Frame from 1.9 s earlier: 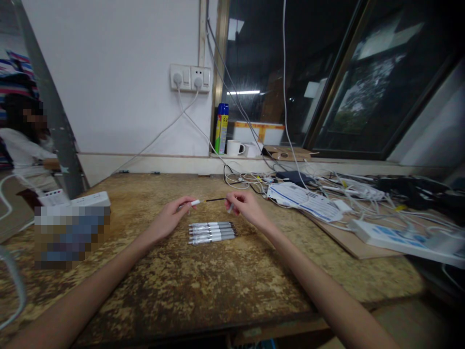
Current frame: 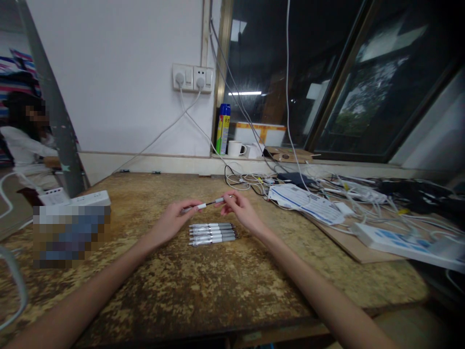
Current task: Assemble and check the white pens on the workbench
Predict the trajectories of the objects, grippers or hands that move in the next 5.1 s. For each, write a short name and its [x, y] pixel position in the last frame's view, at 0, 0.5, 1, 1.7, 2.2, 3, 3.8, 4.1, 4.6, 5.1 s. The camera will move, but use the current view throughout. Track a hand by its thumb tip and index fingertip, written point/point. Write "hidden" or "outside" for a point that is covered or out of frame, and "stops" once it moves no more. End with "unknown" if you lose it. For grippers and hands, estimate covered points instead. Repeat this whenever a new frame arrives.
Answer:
white pen: [198, 207] [201, 210] [203, 210] [203, 210] [202, 208] [199, 208] [208, 208] [234, 195] [234, 200] [236, 200]
grey pen grip section: [221, 200] [215, 208] [215, 208] [216, 209] [216, 206] [213, 207] hidden hidden hidden hidden
left hand: [201, 208]/[206, 207] [202, 210]/[207, 209] [204, 211]/[207, 210] [205, 212]/[208, 209] [204, 209]/[207, 208] [203, 208]/[202, 206] [208, 209]/[211, 221] [202, 206]/[205, 214] [195, 205]/[197, 211] [198, 209]/[202, 216]
right hand: [223, 195]/[223, 199] [216, 204]/[218, 209] [217, 205]/[215, 206] [220, 203]/[216, 205] [217, 209]/[217, 209] [215, 207]/[224, 221] [216, 197]/[214, 203] [245, 174]/[244, 177] [249, 178]/[247, 188] [251, 178]/[248, 184]

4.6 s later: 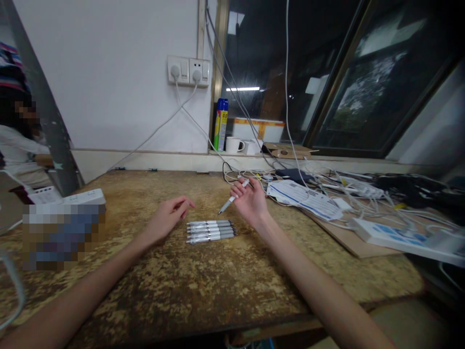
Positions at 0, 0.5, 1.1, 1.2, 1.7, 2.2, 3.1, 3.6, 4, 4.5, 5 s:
white pen: [232, 198] [234, 198] [233, 197] [234, 196] [234, 196] [234, 197] [235, 197] [235, 196] [231, 204] [214, 217] [205, 210]
left hand: [192, 203]/[195, 209] [196, 207]/[199, 214] [194, 206]/[197, 213] [194, 206]/[197, 213] [194, 205]/[198, 212] [196, 206]/[199, 213] [197, 210]/[200, 215] [198, 209]/[201, 215] [198, 205]/[202, 196] [204, 211]/[203, 211] [194, 212]/[192, 212]
right hand: [247, 175]/[245, 185] [249, 175]/[246, 181] [247, 177]/[246, 179] [250, 176]/[246, 179] [250, 175]/[245, 178] [249, 176]/[247, 177] [251, 175]/[247, 178] [250, 174]/[248, 177] [228, 181]/[226, 182] [207, 204]/[207, 213] [221, 212]/[221, 213]

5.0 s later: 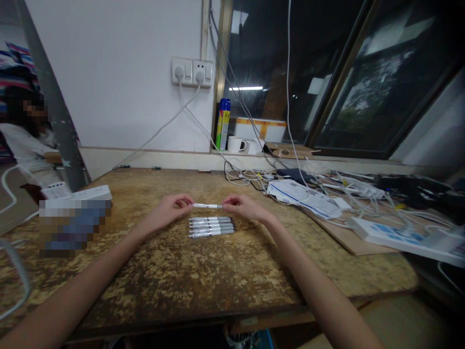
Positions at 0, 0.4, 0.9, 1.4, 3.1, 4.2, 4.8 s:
white pen: [206, 206] [206, 214] [208, 216] [208, 216] [209, 194] [206, 192] [207, 191]
bunch of white pens: [211, 227] [211, 227] [211, 227] [211, 227] [210, 200] [207, 199] [207, 195]
white pen: [211, 234] [211, 234] [211, 234] [211, 234] [210, 205] stops
left hand: [196, 207]/[194, 208] [193, 217]/[193, 217] [194, 214]/[195, 218] [188, 208]/[190, 211] unknown
right hand: [222, 208]/[222, 209] [221, 215]/[220, 216] [223, 208]/[223, 215] [223, 202]/[225, 202] [216, 185]/[218, 183] [228, 201]/[223, 201] [216, 203]/[215, 205]

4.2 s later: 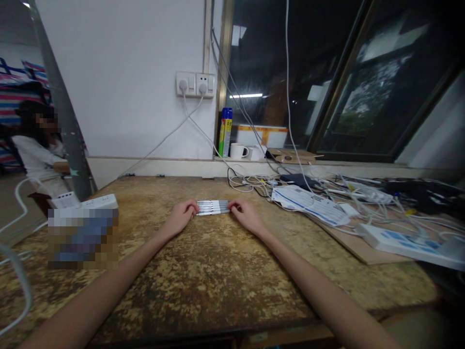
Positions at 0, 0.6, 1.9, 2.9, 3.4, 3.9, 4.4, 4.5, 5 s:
white pen: [213, 213] [213, 212] [214, 211] [215, 214] [214, 214] [207, 211] stops
grey pen grip section: hidden hidden hidden [223, 213] [226, 211] [233, 200] [234, 200] [233, 201] hidden
left hand: [193, 209]/[199, 213] [210, 215]/[212, 213] [212, 214]/[214, 215] [213, 214]/[215, 216] [211, 214]/[214, 218] [212, 212]/[217, 210] [208, 210]/[213, 208] [209, 211]/[213, 209] [210, 213]/[216, 211]
right hand: [233, 208]/[228, 209] [221, 211]/[221, 212] [218, 215]/[218, 215] [218, 217]/[218, 215] [219, 216]/[218, 212] [225, 202]/[227, 199] [233, 195]/[230, 196] [231, 197]/[228, 199] [222, 206]/[223, 214]

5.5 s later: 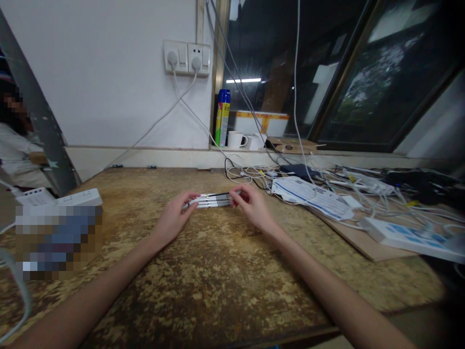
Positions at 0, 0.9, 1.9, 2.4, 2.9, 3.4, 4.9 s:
black pen refill: [217, 194] [218, 189] [225, 189] [221, 189] [219, 192] [221, 190] [222, 195]
right hand: [230, 194]/[231, 197] [234, 190]/[232, 191] [241, 186]/[239, 200] [235, 191]/[236, 194] [235, 193]/[234, 193] [237, 189]/[236, 195] [239, 189]/[239, 200]

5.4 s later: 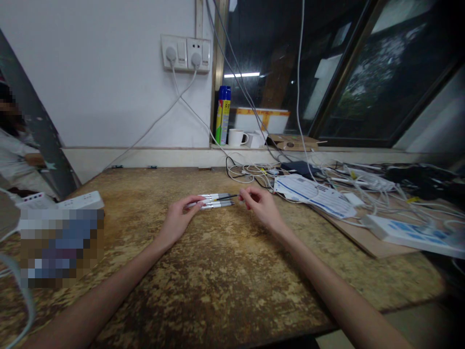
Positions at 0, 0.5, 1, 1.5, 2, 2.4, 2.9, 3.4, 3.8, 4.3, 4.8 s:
white pen: [198, 203] [202, 208] [197, 202] [197, 203] [200, 204] [209, 206] stops
black pen refill: [225, 198] [220, 204] [214, 198] [215, 199] [217, 201] hidden hidden hidden hidden hidden hidden
grey pen grip section: hidden hidden [237, 190] [234, 194] [229, 198] [224, 204] [224, 207] [225, 208] [223, 208] [225, 213] hidden
left hand: [203, 203]/[207, 200] [209, 209]/[212, 205] [204, 203]/[205, 199] [203, 203]/[205, 200] [206, 205]/[209, 202] [209, 209]/[212, 205] [212, 212]/[215, 208] [212, 213]/[215, 209] [211, 212]/[215, 208] [212, 215]/[215, 211] [215, 207]/[217, 216]
right hand: [239, 191]/[239, 202] [228, 201]/[228, 207] [243, 186]/[238, 188] [240, 189]/[235, 192] [233, 196]/[229, 197] [226, 205]/[222, 202] [228, 204]/[222, 202] [228, 203]/[225, 209] [226, 204]/[228, 216] [225, 205]/[234, 222] [217, 202]/[210, 204]

